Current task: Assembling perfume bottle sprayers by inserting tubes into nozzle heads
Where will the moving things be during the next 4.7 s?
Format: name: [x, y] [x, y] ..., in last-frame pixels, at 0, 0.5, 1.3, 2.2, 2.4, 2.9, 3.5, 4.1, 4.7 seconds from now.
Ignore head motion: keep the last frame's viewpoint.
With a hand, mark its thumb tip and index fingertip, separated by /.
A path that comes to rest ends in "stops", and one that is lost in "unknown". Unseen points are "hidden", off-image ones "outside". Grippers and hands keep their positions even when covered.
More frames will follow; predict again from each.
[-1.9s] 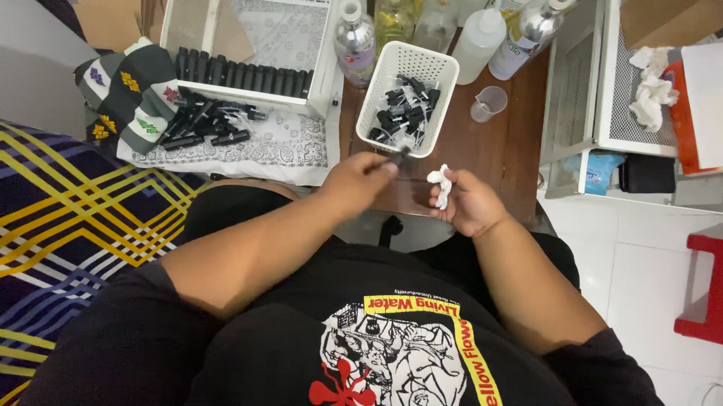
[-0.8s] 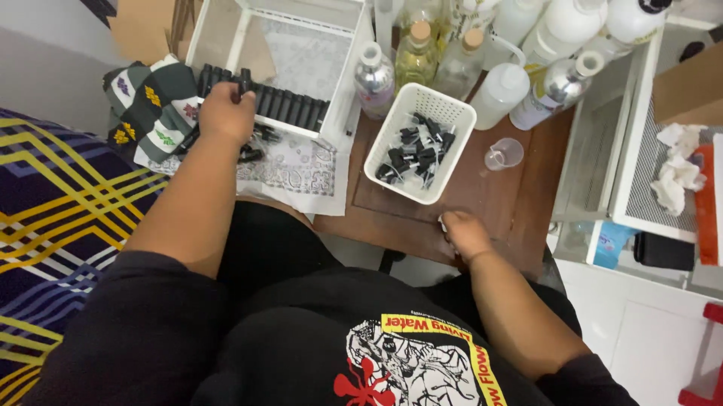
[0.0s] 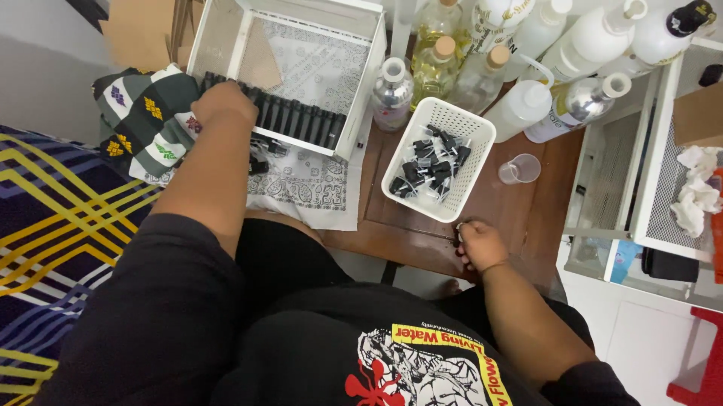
crumpled white tissue: [459, 233] [459, 235] [459, 233] [468, 244] [464, 264] [435, 299] [402, 316] [406, 297] [415, 293]
small black perfume bottle: [258, 167] [258, 167] [259, 171] [333, 233] [384, 260] [417, 288] [413, 288] [399, 294] [400, 292]
left hand: [241, 103]/[237, 106] [256, 94]/[244, 100] [253, 176]/[254, 162] [323, 230]/[348, 231] [383, 275]/[387, 246] [427, 319]/[415, 269] [412, 315]/[413, 272] [410, 307]/[415, 266] [399, 286]/[409, 269]
right hand: [461, 228]/[457, 234] [461, 227]/[459, 239] [458, 231]/[456, 234] [468, 252]/[461, 232] [463, 271]/[459, 252] [431, 314]/[440, 301] [410, 322]/[403, 311] [415, 306]/[413, 296] [417, 304]/[420, 294]

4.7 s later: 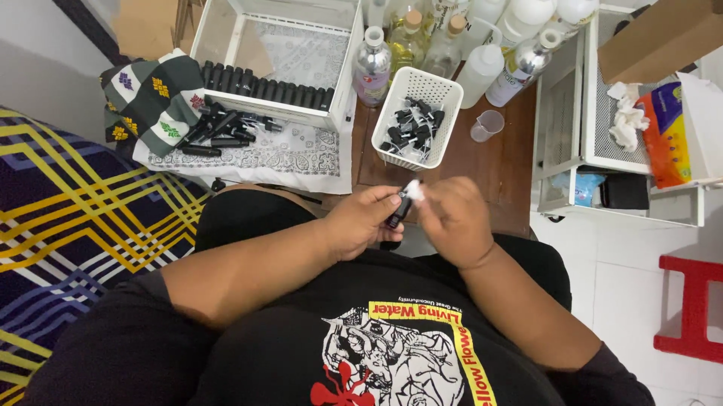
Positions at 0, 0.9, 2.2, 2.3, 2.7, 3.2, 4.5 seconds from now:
crumpled white tissue: [413, 191] [402, 200] [411, 190] [394, 212] [408, 198] [396, 212] [406, 197]
left hand: [398, 198]/[406, 192] [391, 189]/[405, 206] [390, 195]/[401, 201] [389, 196]/[401, 202] [399, 201]/[410, 201] [391, 192]/[404, 211] [398, 191]/[404, 204]
right hand: [416, 200]/[418, 190] [405, 211]/[408, 202] [415, 205]/[417, 192] [397, 224]/[397, 215] [413, 208]/[412, 195] [401, 222]/[399, 211] [411, 205]/[410, 196]

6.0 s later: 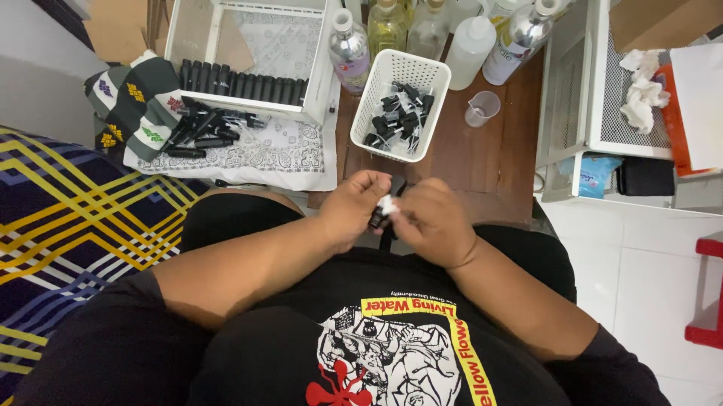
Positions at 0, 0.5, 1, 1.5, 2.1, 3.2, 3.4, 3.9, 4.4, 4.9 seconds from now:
crumpled white tissue: [386, 205] [407, 182] [390, 208] [385, 212] [401, 198] [443, 182] stops
small black perfume bottle: [389, 200] [390, 204] [391, 200] [391, 201] [389, 212] [231, 77] [216, 72] [233, 73] [219, 73] hidden
left hand: [388, 179]/[391, 186] [391, 185]/[398, 189] [386, 178]/[396, 194] [383, 176]/[386, 194] [391, 177]/[401, 201] [226, 90]/[218, 92] [215, 88]/[211, 90] [227, 84]/[230, 89] [218, 88]/[221, 88] [239, 123]/[236, 129]
right hand: [390, 214]/[390, 207] [410, 192]/[414, 184] [392, 218]/[395, 216] [391, 219]/[394, 212] [403, 208]/[407, 202] [442, 174]/[444, 178] stops

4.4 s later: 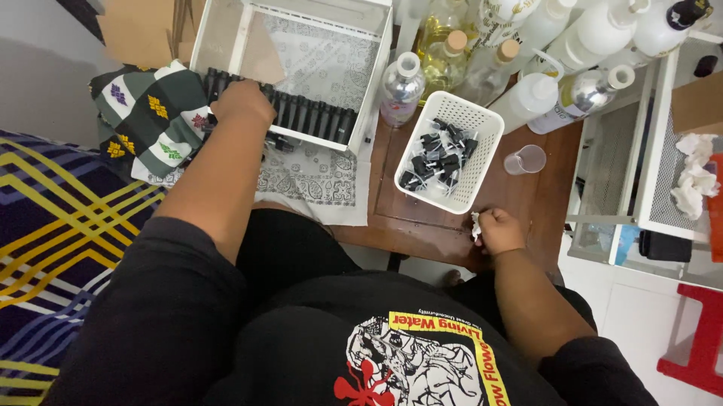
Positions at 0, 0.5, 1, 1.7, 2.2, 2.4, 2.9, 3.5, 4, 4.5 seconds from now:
crumpled white tissue: [476, 227] [476, 224] [477, 223] [485, 219] [472, 271] [451, 302] [483, 272] [442, 320] [445, 302] [449, 287]
black sprayer nozzle with tube: [282, 144] [282, 144] [283, 138] [297, 149] [436, 263] [432, 265] [424, 268] [422, 267] [421, 267] [425, 279]
left hand: [256, 107]/[257, 105] [271, 144]/[266, 148] [284, 154]/[287, 148] [291, 151]/[306, 134] [426, 285]/[440, 258] [441, 289]/[433, 279] [421, 284]/[402, 277] [447, 297]/[434, 262] [436, 272]/[439, 255] [446, 296]/[443, 274]
right hand: [480, 218]/[477, 224] [481, 217]/[478, 221] [482, 213]/[478, 219] [488, 209]/[484, 213] [472, 235]/[452, 255] [437, 256]/[438, 278] [499, 245]/[491, 241] [457, 280]/[429, 269] [456, 301]/[452, 271] [450, 281]/[456, 267]

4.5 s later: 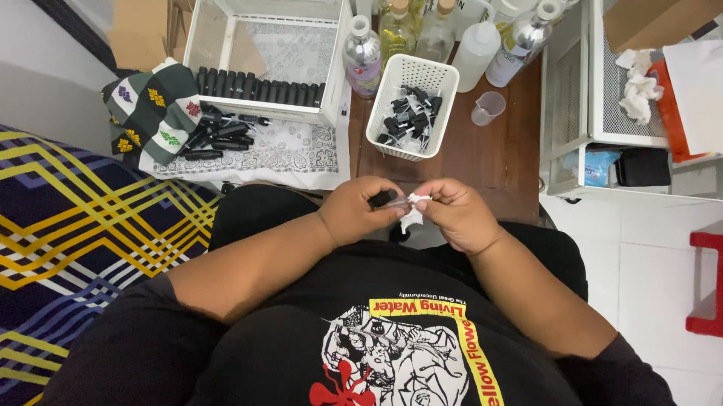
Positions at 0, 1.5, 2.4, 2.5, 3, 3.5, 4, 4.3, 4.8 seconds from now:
black sprayer nozzle with tube: [385, 198] [390, 212] [388, 199] [388, 203] [394, 204] [387, 199] [393, 211] [390, 198] [393, 201]
left hand: [406, 211]/[402, 194] [406, 217]/[410, 210] [405, 208]/[403, 196] [403, 208]/[405, 197] [405, 209]/[408, 193] [406, 202]/[404, 191] [414, 217]/[418, 202] [408, 202]/[405, 197] [414, 215]/[413, 183]
right hand: [412, 204]/[415, 190] [411, 213]/[411, 208] [418, 205]/[417, 199] [413, 208]/[414, 204] [415, 199]/[414, 198] [416, 202]/[417, 198] [414, 208]/[416, 206] stops

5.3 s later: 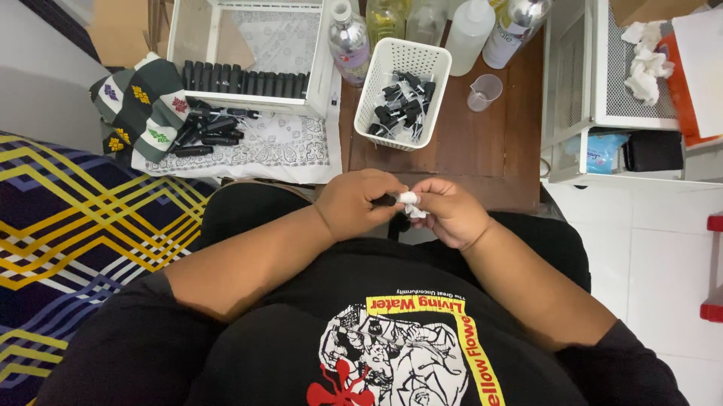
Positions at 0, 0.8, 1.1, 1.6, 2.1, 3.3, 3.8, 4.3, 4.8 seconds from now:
crumpled white tissue: [411, 204] [441, 169] [436, 170] [434, 171] [434, 174] [433, 178] stops
black sprayer nozzle with tube: [385, 200] [366, 144] [368, 117] [361, 101] [303, 140] stops
left hand: [406, 204]/[406, 192] [383, 144]/[381, 137] [381, 118]/[380, 112] [364, 109]/[369, 94] [293, 124]/[311, 141] [291, 130]/[300, 139] [288, 129]/[298, 141] [289, 130]/[299, 142] [279, 130]/[305, 139]
right hand: [410, 198]/[411, 195] [443, 166]/[447, 165] [436, 168]/[440, 167] [435, 169]/[439, 167] [434, 173]/[439, 170] stops

